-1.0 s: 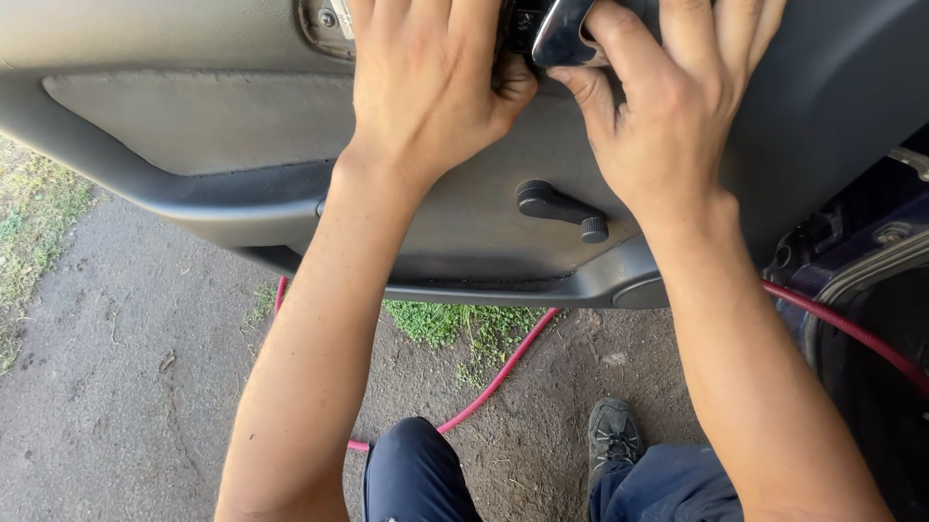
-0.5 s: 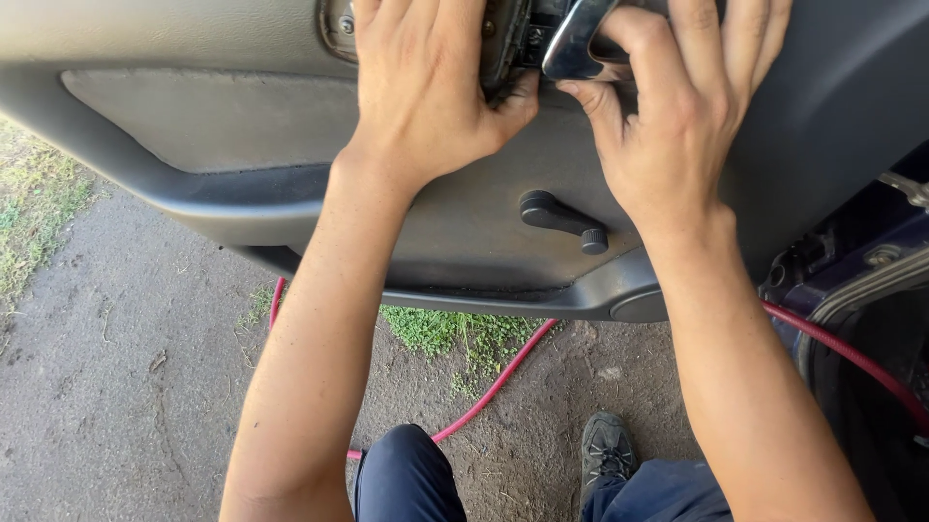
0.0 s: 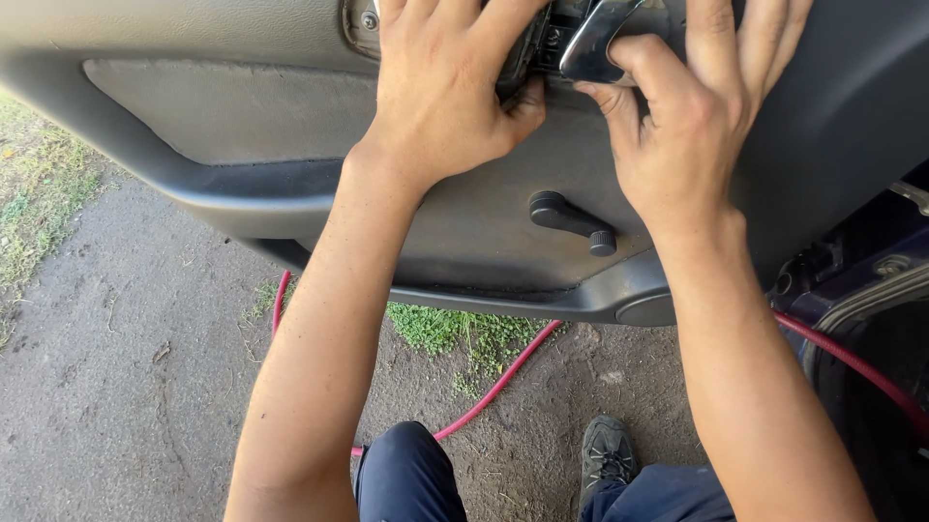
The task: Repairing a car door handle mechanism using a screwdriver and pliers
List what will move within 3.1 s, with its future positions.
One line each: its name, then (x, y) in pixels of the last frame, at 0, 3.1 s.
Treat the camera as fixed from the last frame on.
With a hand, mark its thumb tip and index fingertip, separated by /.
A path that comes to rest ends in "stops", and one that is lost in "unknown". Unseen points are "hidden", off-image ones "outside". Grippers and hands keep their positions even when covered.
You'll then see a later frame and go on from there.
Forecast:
left hand: (523, 88)/(535, 10) (684, 96)/(656, 80)
right hand: (578, 87)/(614, 60) (921, 452)/(926, 460)

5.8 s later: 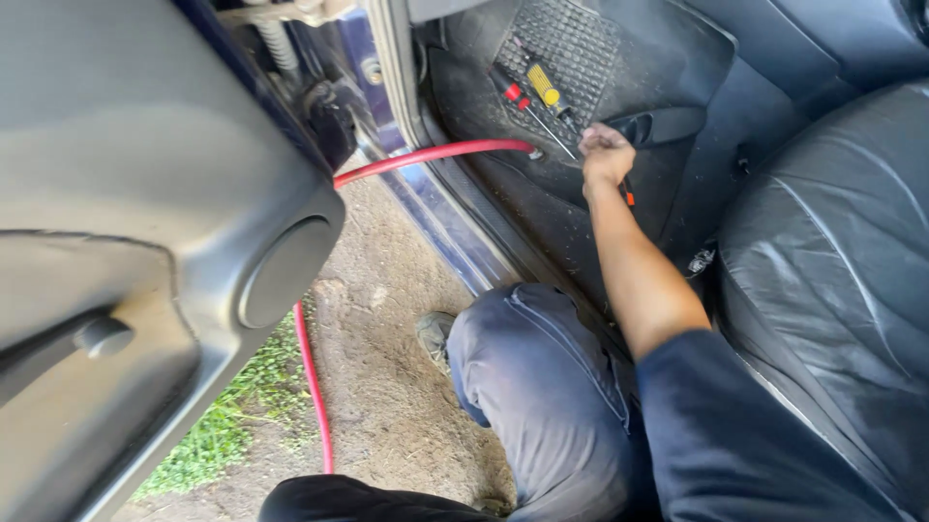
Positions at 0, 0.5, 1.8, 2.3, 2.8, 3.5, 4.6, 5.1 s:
small metal screw: (586, 133) (447, 486) hidden (839, 255) (673, 304) hidden hidden hidden
right hand: (589, 133)/(592, 125) (444, 486)/(458, 485) (599, 321)/(593, 316) (847, 261)/(847, 245) (652, 351)/(657, 328) unknown

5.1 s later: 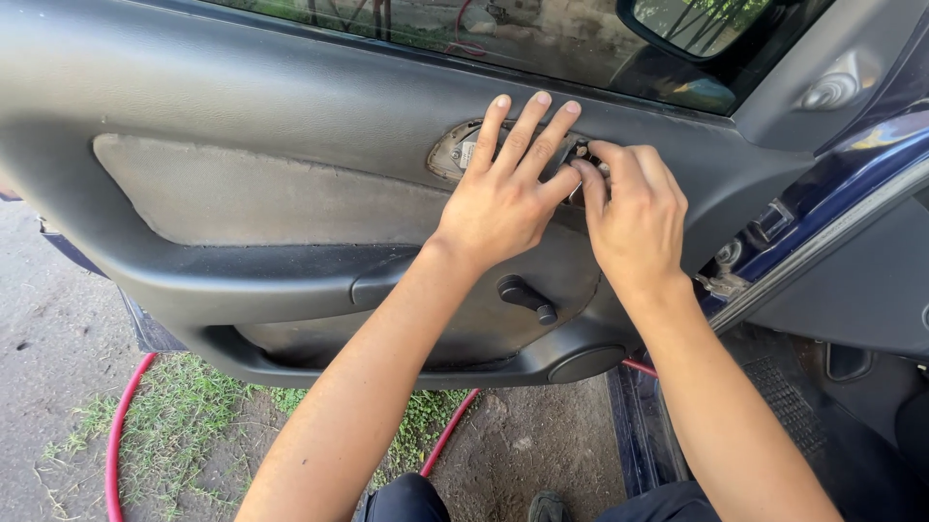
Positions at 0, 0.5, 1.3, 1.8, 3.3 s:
chrome interior door handle: (575, 180) (581, 179) (601, 187) stops
small metal screw: (581, 149) (602, 154) (635, 161) (629, 159) (622, 161)
left hand: (551, 174)/(564, 175) (561, 177)/(561, 179) (572, 190)/(570, 179) (607, 201)/(565, 183) (602, 201)/(594, 160)
right hand: (587, 158)/(593, 147) (592, 149)/(594, 154) (639, 173)/(638, 169) (637, 171)/(627, 163) (626, 168)/(631, 163)

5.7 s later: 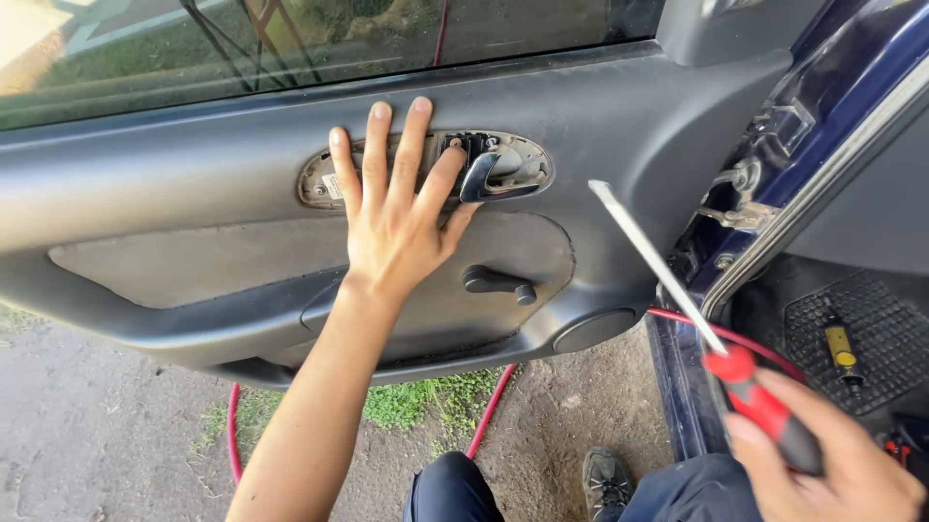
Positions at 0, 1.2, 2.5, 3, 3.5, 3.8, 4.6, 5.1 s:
red and grey screwdriver: (729, 362) (667, 198) (648, 224) (653, 251) (692, 251) (693, 253) (685, 258) (644, 291)
right hand: (741, 419)/(771, 377) (640, 304)/(652, 284) (638, 312)/(632, 290) (624, 337)/(638, 313) (635, 338)/(648, 312) (634, 337)/(642, 310) (629, 349)/(678, 305) (655, 339)/(701, 325)

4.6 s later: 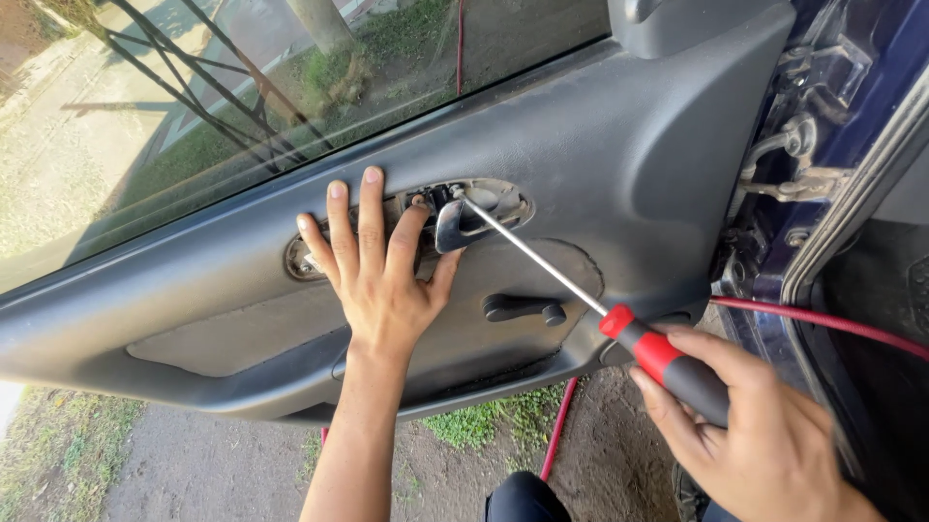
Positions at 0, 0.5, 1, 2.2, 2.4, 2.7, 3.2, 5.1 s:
red and grey screwdriver: (617, 322) (613, 319) (620, 306) (644, 259) (620, 286) (624, 271) (606, 274) hidden
small metal screw: (457, 191) (462, 184) (466, 179) (473, 178) (463, 182) (474, 178) (474, 180) hidden
right hand: (640, 385)/(686, 331) (658, 379)/(701, 366) (674, 392)/(743, 356) (720, 329)/(800, 303) (684, 356)/(688, 296) (679, 308)/(676, 312) (679, 305)/(657, 263) unknown

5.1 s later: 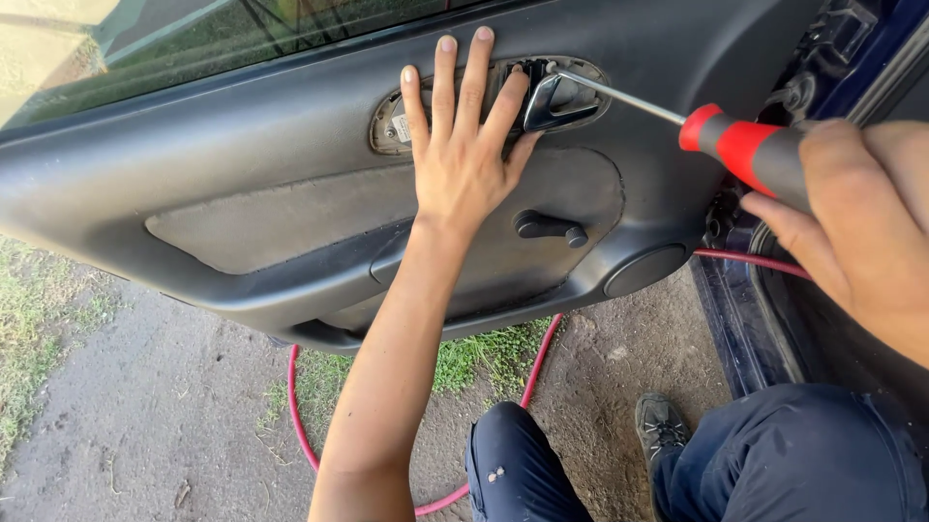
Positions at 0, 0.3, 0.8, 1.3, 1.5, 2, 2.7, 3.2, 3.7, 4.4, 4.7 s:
red and grey screwdriver: hidden (702, 125) (692, 115) (713, 128) (719, 111) (728, 123) (713, 139) (707, 131) (699, 132) (676, 149) (681, 150)
small metal screw: hidden (561, 65) (565, 68) (569, 71) (572, 70) (573, 71) (580, 73) (580, 75) (573, 76) (570, 75) (572, 84)
left hand: (536, 121)/(520, 77) (536, 125)/(521, 77) (548, 125)/(525, 73) (551, 126)/(527, 76) (553, 123)/(528, 72) (558, 123)/(532, 75) (562, 126)/(533, 78) (561, 130)/(529, 80) (573, 144)/(550, 103) (604, 136)/(578, 131) (618, 134)/(580, 134)

